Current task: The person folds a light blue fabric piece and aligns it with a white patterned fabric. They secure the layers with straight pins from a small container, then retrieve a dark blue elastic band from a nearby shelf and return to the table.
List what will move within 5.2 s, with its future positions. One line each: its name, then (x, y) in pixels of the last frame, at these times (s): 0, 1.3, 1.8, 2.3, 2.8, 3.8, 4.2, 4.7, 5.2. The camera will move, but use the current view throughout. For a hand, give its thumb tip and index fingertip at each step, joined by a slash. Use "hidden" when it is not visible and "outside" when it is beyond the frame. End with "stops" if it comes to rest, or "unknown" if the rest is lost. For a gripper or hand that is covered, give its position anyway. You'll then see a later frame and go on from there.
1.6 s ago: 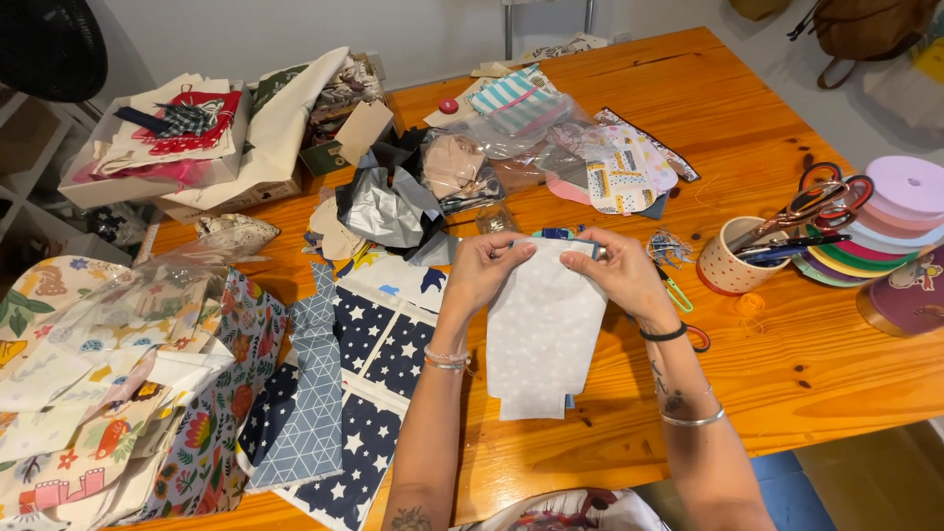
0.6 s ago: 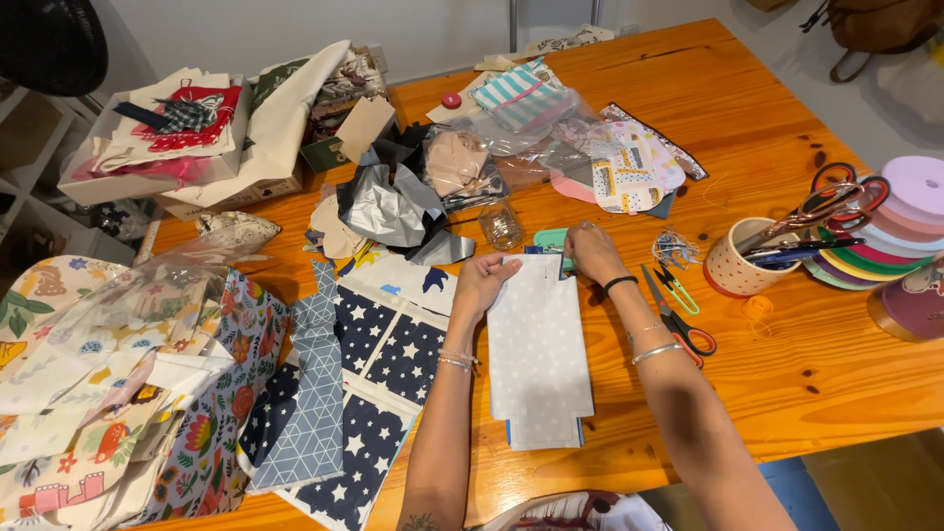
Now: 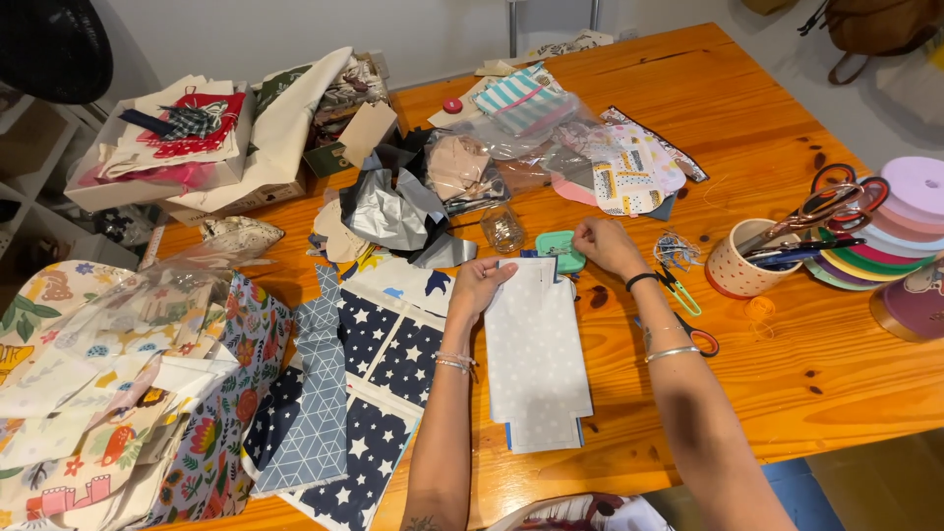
layered white dotted and blue fabric pieces: (537, 353) (543, 362) (542, 358) (546, 354) (553, 355) (580, 393) (578, 375) (550, 356) (544, 308)
straight pin: (575, 240) (530, 263) (527, 272) (527, 283) (533, 282) hidden hidden hidden hidden
left hand: (521, 268)/(519, 263) (523, 266)/(522, 263) (527, 266)/(526, 259) (523, 258)/(525, 257) (532, 265)/(534, 263) (548, 320)/(521, 290) (556, 308)/(541, 283) (545, 278)/(532, 255) (541, 298)/(530, 271)
right hand: (574, 244)/(578, 244) (535, 270)/(534, 264) (529, 277)/(528, 279) (524, 286)/(531, 287) (530, 284)/(536, 285) (564, 282)/(563, 273) (551, 299)/(555, 276) (555, 276)/(564, 279) (592, 255)/(599, 257)

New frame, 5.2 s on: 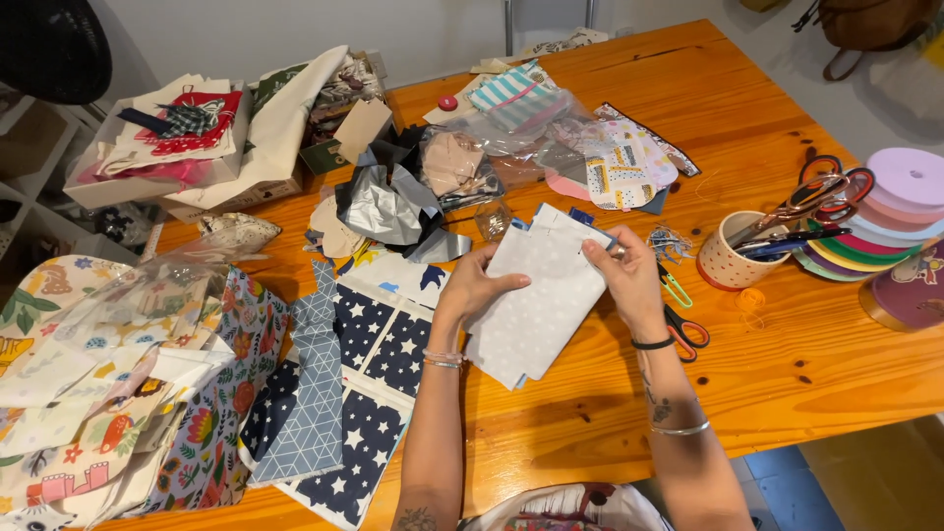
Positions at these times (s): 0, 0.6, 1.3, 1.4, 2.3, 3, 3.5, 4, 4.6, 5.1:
layered white dotted and blue fabric pieces: (538, 295) (539, 281) (534, 293) (536, 296) (544, 306) (544, 312) (540, 321) (556, 325) (554, 316) (552, 288)
left hand: (535, 284)/(524, 259) (483, 269)/(470, 251) (536, 269)/(515, 253) (533, 265)/(510, 250) (523, 260)/(484, 228) (540, 273)/(532, 267) (530, 274)/(523, 272) (535, 282)/(521, 280) (535, 275)/(512, 281) (529, 271)/(510, 276)
right hand: (586, 242)/(592, 244) (607, 302)/(615, 276) (545, 275)/(560, 255) (556, 276)/(571, 253) (568, 268)/(610, 228) (584, 271)/(606, 225) (564, 261)/(565, 229) (571, 273)/(594, 259) (593, 269)/(580, 271) (580, 281)/(593, 279)

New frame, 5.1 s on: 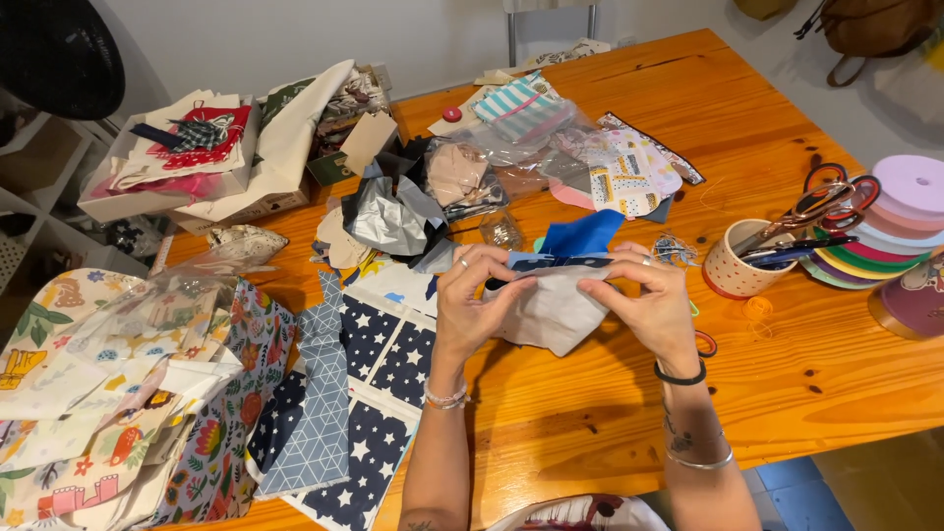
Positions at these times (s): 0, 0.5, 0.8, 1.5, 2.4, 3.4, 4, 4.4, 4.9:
layered white dotted and blue fabric pieces: (555, 295) (556, 302) (555, 305) (549, 295) (559, 306) (557, 326) (566, 330) (579, 373) (579, 377)
left hand: (532, 278)/(514, 283) (530, 281)/(508, 283) (529, 273)/(495, 249) (519, 267)/(517, 264) (528, 264)/(519, 264) (557, 281)/(550, 253) (484, 265)/(480, 276) (513, 312)/(508, 323) (503, 312)/(500, 323)
right hand: (583, 287)/(596, 286) (581, 282)/(603, 277) (582, 275)/(603, 264) (567, 292)/(600, 231) (582, 274)/(592, 276) (561, 289)/(586, 291) (608, 330)/(603, 292) (543, 369)/(568, 325) (532, 388)/(557, 331)

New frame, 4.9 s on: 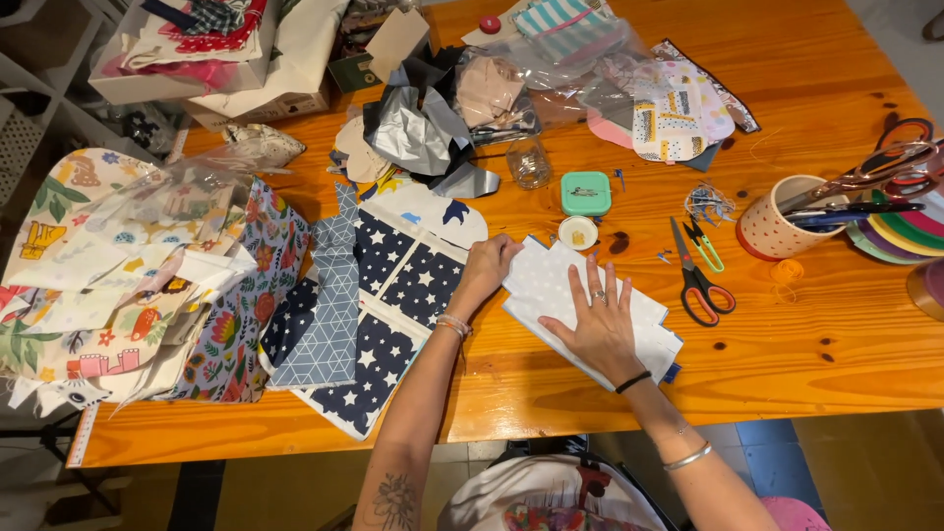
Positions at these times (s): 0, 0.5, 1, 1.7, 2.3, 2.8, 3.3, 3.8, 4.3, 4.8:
layered white dotted and blue fabric pieces: (587, 316) (589, 314) (588, 312) (586, 313) (587, 314) (587, 312) (588, 312) (579, 317) (563, 327) (548, 308)
left hand: (520, 243)/(514, 254) (525, 250)/(524, 247) (521, 251)/(518, 249) (519, 264)/(509, 259) (516, 261)/(510, 258) (516, 260)/(501, 245) (522, 264)/(514, 255) (525, 262)/(523, 258) (562, 244)/(558, 227) (539, 233)/(534, 235)
right hand: (538, 320)/(572, 268) (538, 320)/(572, 268) (539, 319)/(572, 268) (539, 322)/(568, 272) (540, 320)/(567, 271) (524, 317)/(528, 275) (520, 322)/(527, 275) (539, 282)/(565, 233) (558, 246)/(571, 231) (565, 236)/(580, 230)

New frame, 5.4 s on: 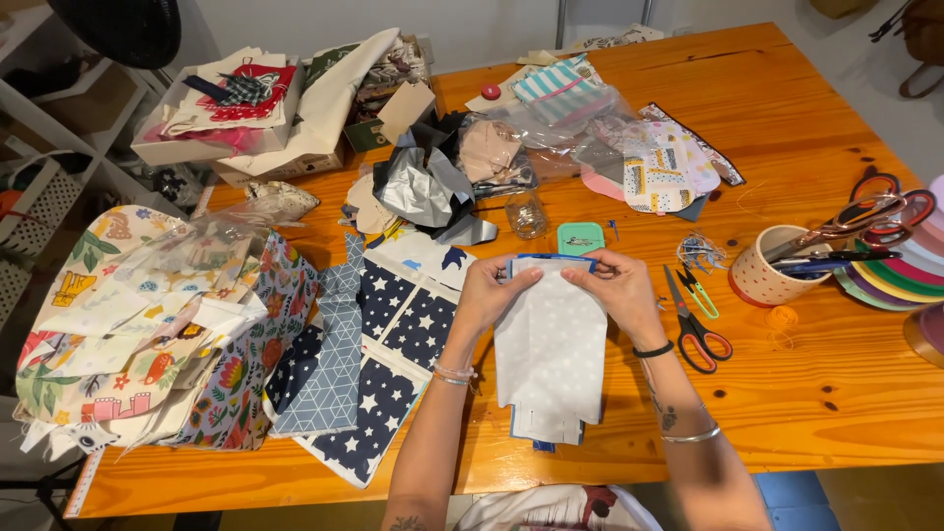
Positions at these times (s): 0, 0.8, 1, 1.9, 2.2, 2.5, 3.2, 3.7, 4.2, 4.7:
left hand: (547, 271)/(540, 267) (538, 265)/(533, 263) (536, 265)/(532, 263) (543, 271)/(521, 241) (537, 285)/(524, 285) (510, 301)/(487, 300) (525, 283)/(493, 255) (524, 278)/(514, 275) (530, 277)/(524, 271) (532, 280)/(525, 274)
right hand: (569, 277)/(581, 270) (573, 270)/(586, 264) (580, 271)/(604, 252) (584, 273)/(596, 273) (568, 264)/(583, 263) (539, 277)/(546, 278) (541, 279)/(544, 282) (542, 277)/(555, 271) (540, 280)/(550, 267) (506, 385)/(504, 344)

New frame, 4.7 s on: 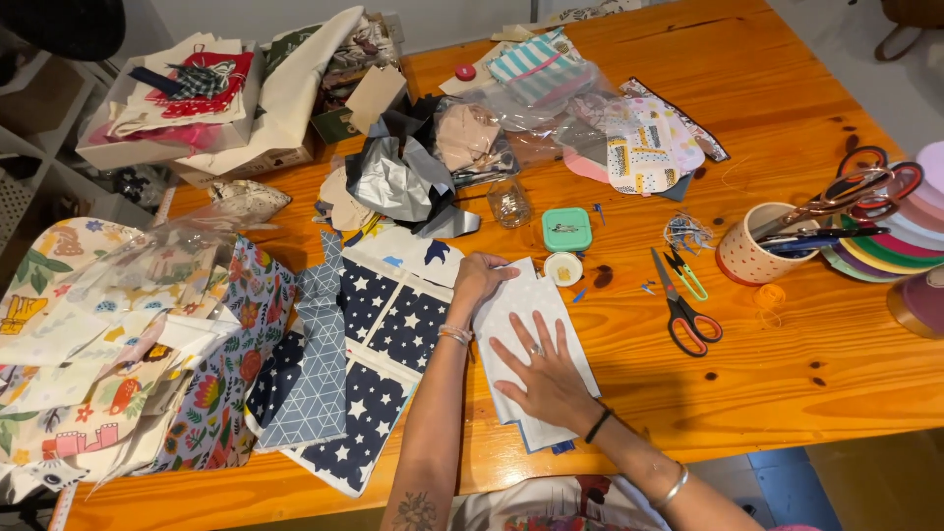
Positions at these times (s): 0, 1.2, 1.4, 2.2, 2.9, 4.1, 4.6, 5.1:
left hand: (517, 270)/(509, 264) (527, 274)/(520, 265) (535, 274)/(528, 265) (534, 273)/(526, 264) (531, 273)/(529, 265) (532, 271)/(529, 267) (534, 274)/(531, 268) (507, 283)/(501, 275)
right hand: (495, 382)/(490, 339) (560, 227)/(559, 231) (560, 225)/(556, 224) (557, 274)/(554, 274) (536, 285)/(543, 291) stops

